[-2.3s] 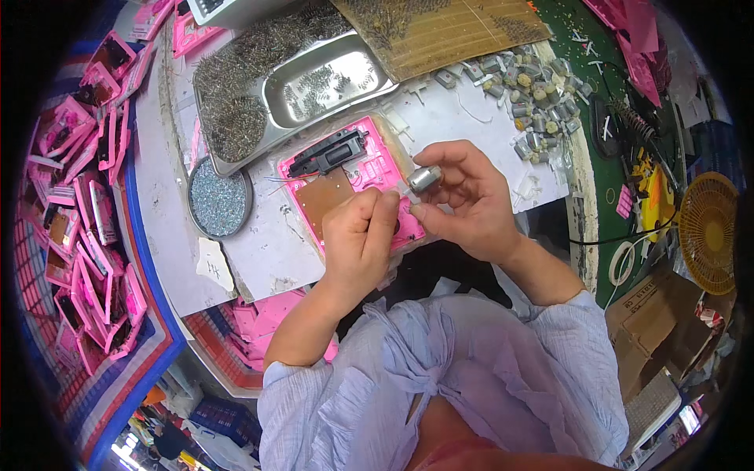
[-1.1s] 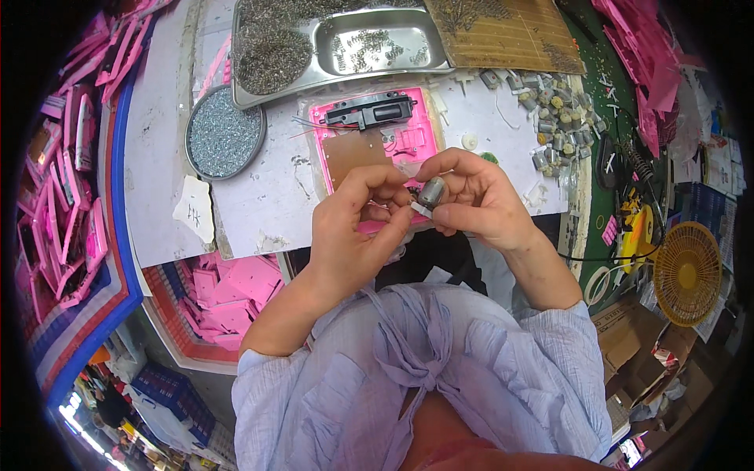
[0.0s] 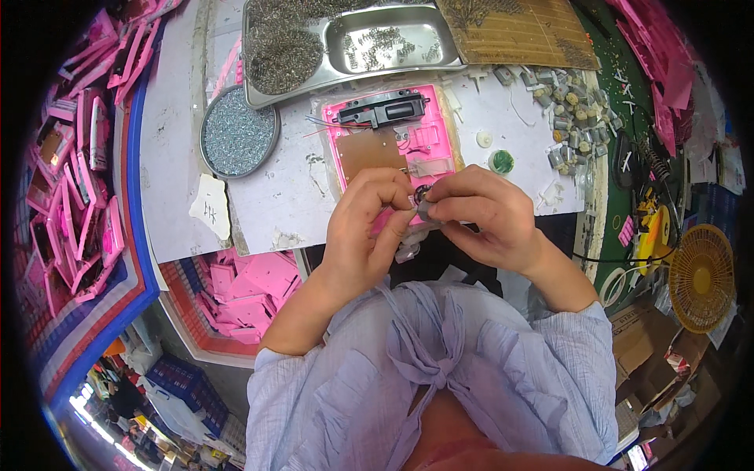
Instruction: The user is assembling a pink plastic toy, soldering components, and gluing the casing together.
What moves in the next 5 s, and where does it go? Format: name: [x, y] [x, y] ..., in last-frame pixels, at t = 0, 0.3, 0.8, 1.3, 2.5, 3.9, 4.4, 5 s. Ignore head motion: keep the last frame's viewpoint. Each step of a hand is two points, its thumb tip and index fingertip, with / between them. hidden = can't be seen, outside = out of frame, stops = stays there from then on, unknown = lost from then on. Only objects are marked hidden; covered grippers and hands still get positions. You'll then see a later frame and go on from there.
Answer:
small silver motor with white plastic arm: [426, 210] [429, 209] [447, 159] [429, 135] hidden hidden hidden [431, 133]
left hand: [409, 211]/[405, 200] [408, 211]/[400, 203] [343, 148]/[330, 130] [373, 181]/[372, 169] [344, 199]/[347, 180] [361, 154]/[352, 139] [417, 137]/[418, 121] [413, 140]/[415, 129]
right hand: [439, 221]/[433, 206] [437, 221]/[434, 203] [458, 172]/[458, 151] [440, 146]/[436, 126] [369, 174]/[365, 158] [426, 143]/[429, 135] [430, 134]/[439, 123] [462, 134]/[470, 118]

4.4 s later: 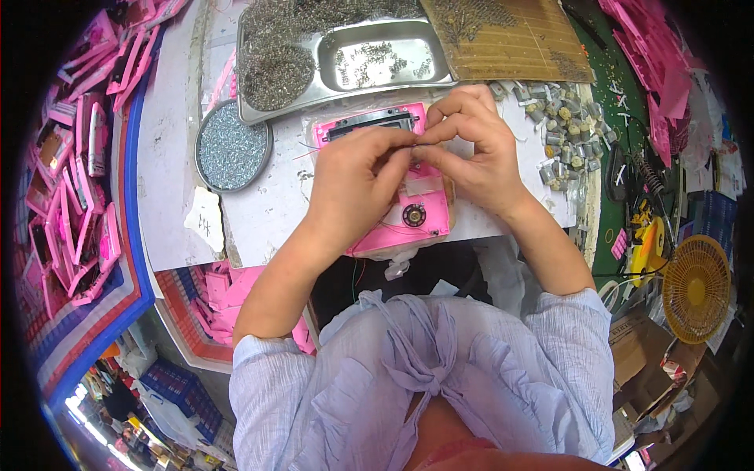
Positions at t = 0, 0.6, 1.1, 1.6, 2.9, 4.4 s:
black-handled soldering iron: [663, 198] [663, 198] [662, 212] [580, 235] [503, 215] [517, 209]
left hand: [406, 156]/[407, 140] [402, 159]/[403, 148] [411, 164]/[406, 156] stops
right hand: [419, 152]/[428, 142] [450, 153]/[458, 137] [664, 218]/[660, 204] [591, 251]/[592, 222] [478, 228]/[489, 205] [488, 229]/[500, 205]

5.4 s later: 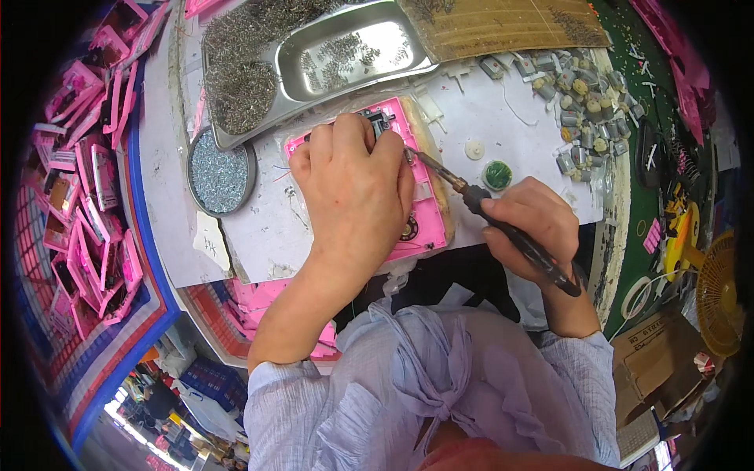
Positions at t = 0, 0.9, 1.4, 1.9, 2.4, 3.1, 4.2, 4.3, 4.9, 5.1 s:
black-handled soldering iron: [501, 219] [519, 214] [484, 197] [380, 135] [393, 131] [412, 184] [459, 211] [458, 211] [465, 213] [465, 209]
thin red and blue wires: hidden hidden [325, 168] [351, 153] [358, 152] [365, 154] [353, 157] stops
left hand: [395, 160]/[390, 154] [391, 178]/[370, 143] [329, 168]/[321, 170] [353, 158]/[349, 157] [360, 159]/[355, 153] [360, 165]/[348, 162] [348, 160]/[340, 164] stops
right hand: [483, 225]/[487, 199] [500, 221]/[509, 195] [460, 213]/[468, 169] [364, 159]/[339, 106] [370, 146]/[349, 95] [393, 187]/[381, 154] [440, 205]/[438, 190] [439, 206]/[437, 191] [448, 207]/[445, 193] [449, 203]/[445, 186]

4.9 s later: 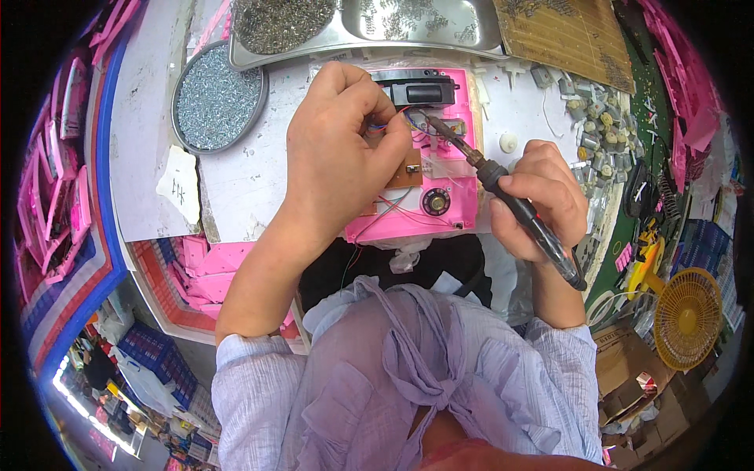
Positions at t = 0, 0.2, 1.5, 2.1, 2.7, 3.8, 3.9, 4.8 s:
black-handled soldering iron: [514, 200] [512, 196] [509, 186] [540, 201] [544, 203] [510, 187] [511, 187] [515, 193]
right hand: [489, 191]/[506, 177] [490, 188]/[504, 170] [482, 179]/[498, 158] [514, 197]/[537, 178] [517, 198]/[541, 180] [483, 180]/[499, 161] [483, 179]/[498, 161] [488, 186]/[505, 168]

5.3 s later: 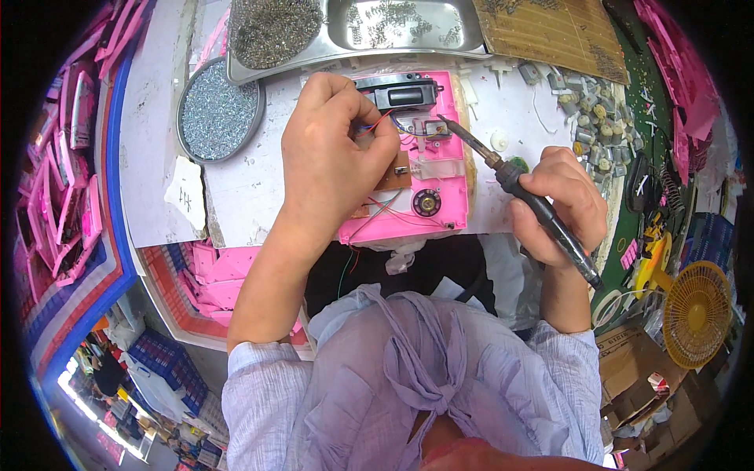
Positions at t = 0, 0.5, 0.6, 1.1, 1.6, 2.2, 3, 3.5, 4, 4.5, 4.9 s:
black-handled soldering iron: [533, 201] [559, 193] [578, 184] [472, 142] [505, 167] [531, 248] [527, 245] [555, 245] [537, 247] [533, 244] [543, 250]
thin red and blue wires: [383, 115] [364, 121] stops
thin white wires: [386, 206] [404, 181] [408, 176] [425, 151] [433, 161] [427, 189] [426, 189] [435, 184] hidden hidden hidden
left hand: [381, 124]/[368, 123] [422, 174]/[436, 161] [422, 172]/[430, 155] [421, 159]/[415, 150] [422, 171]/[420, 159] [410, 190]/[416, 178] [410, 190]/[415, 179] [413, 192]/[425, 180] [414, 196]/[426, 185] [411, 199]/[425, 186] [405, 201]/[421, 189]
right hand: [509, 198]/[528, 177] [534, 195]/[560, 167] [531, 193]/[554, 152] [443, 152]/[442, 100] [468, 168]/[484, 129] [505, 249]/[513, 228] [504, 248]/[508, 227] [533, 247]/[543, 222] [514, 250]/[521, 228] [506, 246]/[512, 226] [525, 251]/[533, 227]

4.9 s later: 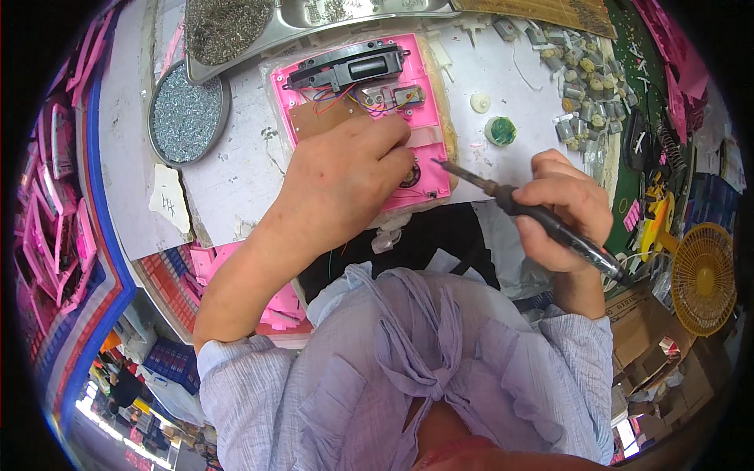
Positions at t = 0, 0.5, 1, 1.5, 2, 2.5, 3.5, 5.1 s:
black-handled soldering iron: [536, 214] [731, 291] [697, 198] stops
thin white wires: hidden hidden [376, 158] [386, 170] [384, 184] hidden hidden hidden
left hand: [386, 175]/[400, 161] [384, 161]/[389, 153] [352, 176]/[364, 153] [362, 182]/[368, 166] [372, 163]/[380, 145] [377, 172]/[388, 151] [382, 121]/[391, 98] [393, 108]/[398, 98]
right hand: [519, 217]/[525, 190] [691, 249]/[694, 246] [660, 194]/[655, 176] [417, 187]/[419, 167] [417, 185]/[417, 170] [415, 182]/[411, 163] [426, 96]/[440, 92] [431, 92]/[447, 88]

